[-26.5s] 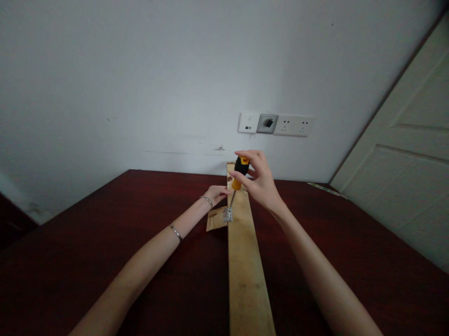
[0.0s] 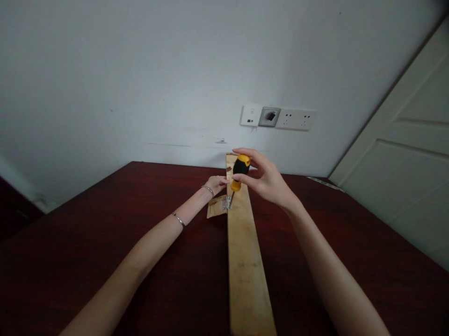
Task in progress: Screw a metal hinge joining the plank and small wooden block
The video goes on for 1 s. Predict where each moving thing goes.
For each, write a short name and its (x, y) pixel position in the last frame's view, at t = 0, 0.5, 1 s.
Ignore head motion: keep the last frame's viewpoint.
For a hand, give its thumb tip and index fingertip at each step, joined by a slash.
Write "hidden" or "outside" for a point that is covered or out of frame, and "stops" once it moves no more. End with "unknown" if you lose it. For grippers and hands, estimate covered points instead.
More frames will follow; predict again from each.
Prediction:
yellow and black screwdriver: (237, 182) (238, 181) (267, 177)
right hand: (237, 177)/(233, 152) (231, 173)/(236, 147) (263, 156)/(271, 144)

